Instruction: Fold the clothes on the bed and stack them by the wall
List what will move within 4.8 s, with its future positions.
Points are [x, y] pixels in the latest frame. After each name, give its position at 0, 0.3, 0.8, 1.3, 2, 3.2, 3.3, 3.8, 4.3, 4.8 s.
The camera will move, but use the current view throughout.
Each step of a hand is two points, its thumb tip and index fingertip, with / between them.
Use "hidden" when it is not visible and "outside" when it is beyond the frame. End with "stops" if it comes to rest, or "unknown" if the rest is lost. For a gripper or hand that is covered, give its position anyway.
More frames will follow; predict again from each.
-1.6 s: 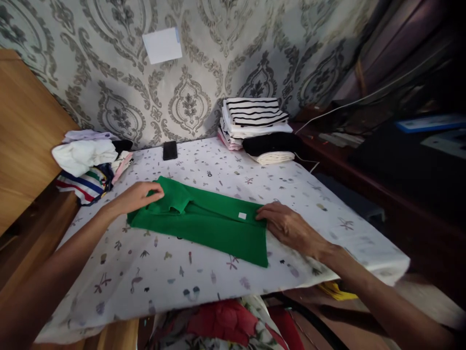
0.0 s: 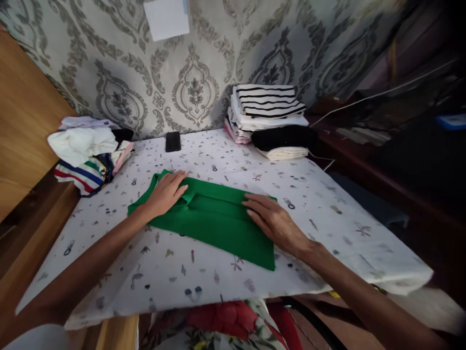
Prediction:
green T-shirt: [210, 219] [210, 219] [210, 220] [208, 217] [201, 211] [195, 212] [194, 210] [183, 207] [187, 205] [190, 209]
left hand: [188, 186]/[191, 177] [209, 226]/[214, 225] [143, 201]/[146, 196] [153, 192]/[157, 184] [257, 233]/[255, 204] [239, 188]/[240, 194] [239, 185]/[241, 194] [224, 193]/[218, 193] [219, 194]/[215, 196] [220, 242]/[206, 245]
right hand: [249, 211]/[240, 205] [251, 234]/[259, 235] [252, 245]/[254, 229] [266, 245]/[265, 224] [266, 207]/[275, 202] [252, 213]/[258, 197] [245, 211]/[251, 193] [211, 206]/[219, 186] [221, 187]/[216, 180] [224, 186]/[218, 180]

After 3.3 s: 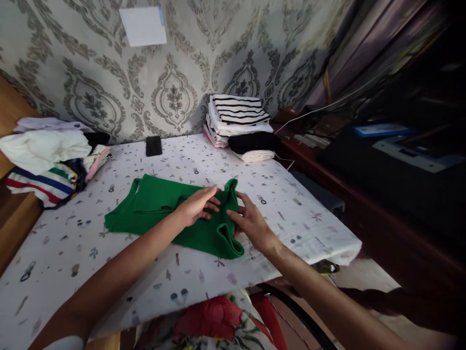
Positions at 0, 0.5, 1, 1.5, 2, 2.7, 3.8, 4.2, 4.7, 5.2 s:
green T-shirt: [177, 212] [165, 211] [170, 208] [173, 212] [169, 207] [167, 208] [165, 206] [164, 210] [154, 208] [145, 210]
left hand: [218, 186]/[221, 194] [205, 194]/[200, 194] [200, 195]/[197, 197] [203, 240]/[190, 245] [185, 222]/[178, 215] [173, 218]/[172, 209] [183, 233]/[185, 212] [176, 240]/[185, 230] [150, 227]/[150, 219] [123, 222]/[116, 219]
right hand: [224, 209]/[229, 192] [193, 207]/[200, 188] [202, 188]/[198, 182] [205, 187]/[199, 182] [195, 188]/[189, 181] [191, 183]/[182, 178] [195, 198]/[183, 195] [213, 201]/[196, 194] [177, 174]/[179, 173] [146, 178]/[146, 176]

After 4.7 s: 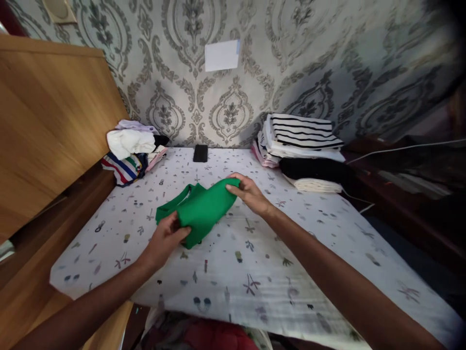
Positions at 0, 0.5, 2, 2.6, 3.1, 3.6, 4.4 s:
green T-shirt: [199, 209] [186, 208] [188, 210] [203, 205] [291, 207] [314, 203] [324, 166]
left hand: [194, 224]/[193, 217] [169, 212]/[163, 208] [198, 191]/[191, 189] [204, 181]/[203, 178] [262, 182]/[262, 176] [289, 192]/[286, 185] [310, 167]/[298, 159]
right hand: [226, 184]/[226, 183] [192, 180]/[191, 178] [215, 210]/[222, 202] [212, 222]/[205, 216] [331, 223]/[328, 223] [352, 197]/[345, 203] [357, 169]/[361, 156]

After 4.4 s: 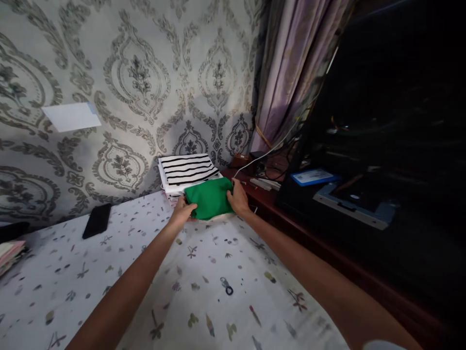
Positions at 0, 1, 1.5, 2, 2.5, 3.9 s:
left hand: [198, 203]/[191, 196] [201, 190]/[203, 179] [211, 206]/[205, 191] [187, 242]/[192, 219] outside outside
right hand: [229, 191]/[228, 180] [205, 200]/[205, 191] [209, 189]/[207, 184] [213, 190]/[213, 185] [163, 262]/[164, 251] [106, 317]/[110, 304]

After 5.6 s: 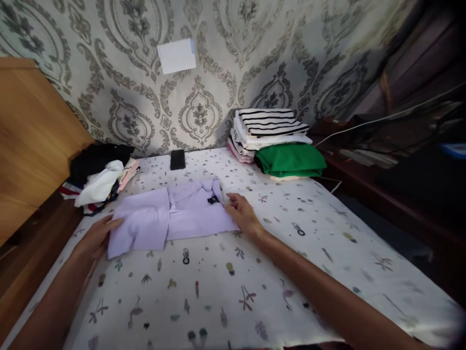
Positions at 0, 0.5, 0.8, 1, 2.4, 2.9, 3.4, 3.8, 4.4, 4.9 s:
lavender Adidas T-shirt: [171, 214] [177, 204] [199, 191] [207, 227] [196, 231] [205, 235] [203, 227] [198, 225] stops
right hand: [224, 206]/[224, 196] [230, 176]/[231, 173] [257, 177]/[251, 166] [268, 220]/[262, 206] [251, 293]/[242, 292] [244, 204]/[241, 204] unknown

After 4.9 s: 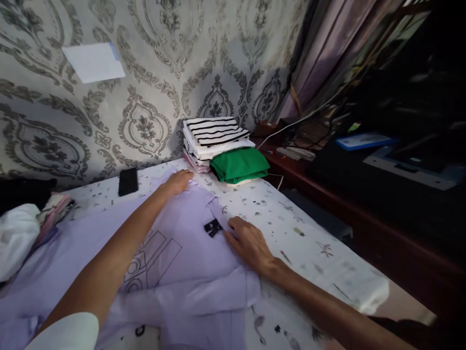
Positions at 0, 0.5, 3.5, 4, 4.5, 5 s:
lavender Adidas T-shirt: [153, 262] [164, 257] [158, 277] [154, 286] [155, 278] [162, 262]
left hand: [188, 181]/[194, 181] [182, 174]/[186, 170] outside outside outside outside
right hand: [228, 230]/[229, 233] [245, 227]/[249, 231] outside outside/[257, 325] outside/[260, 317] unknown

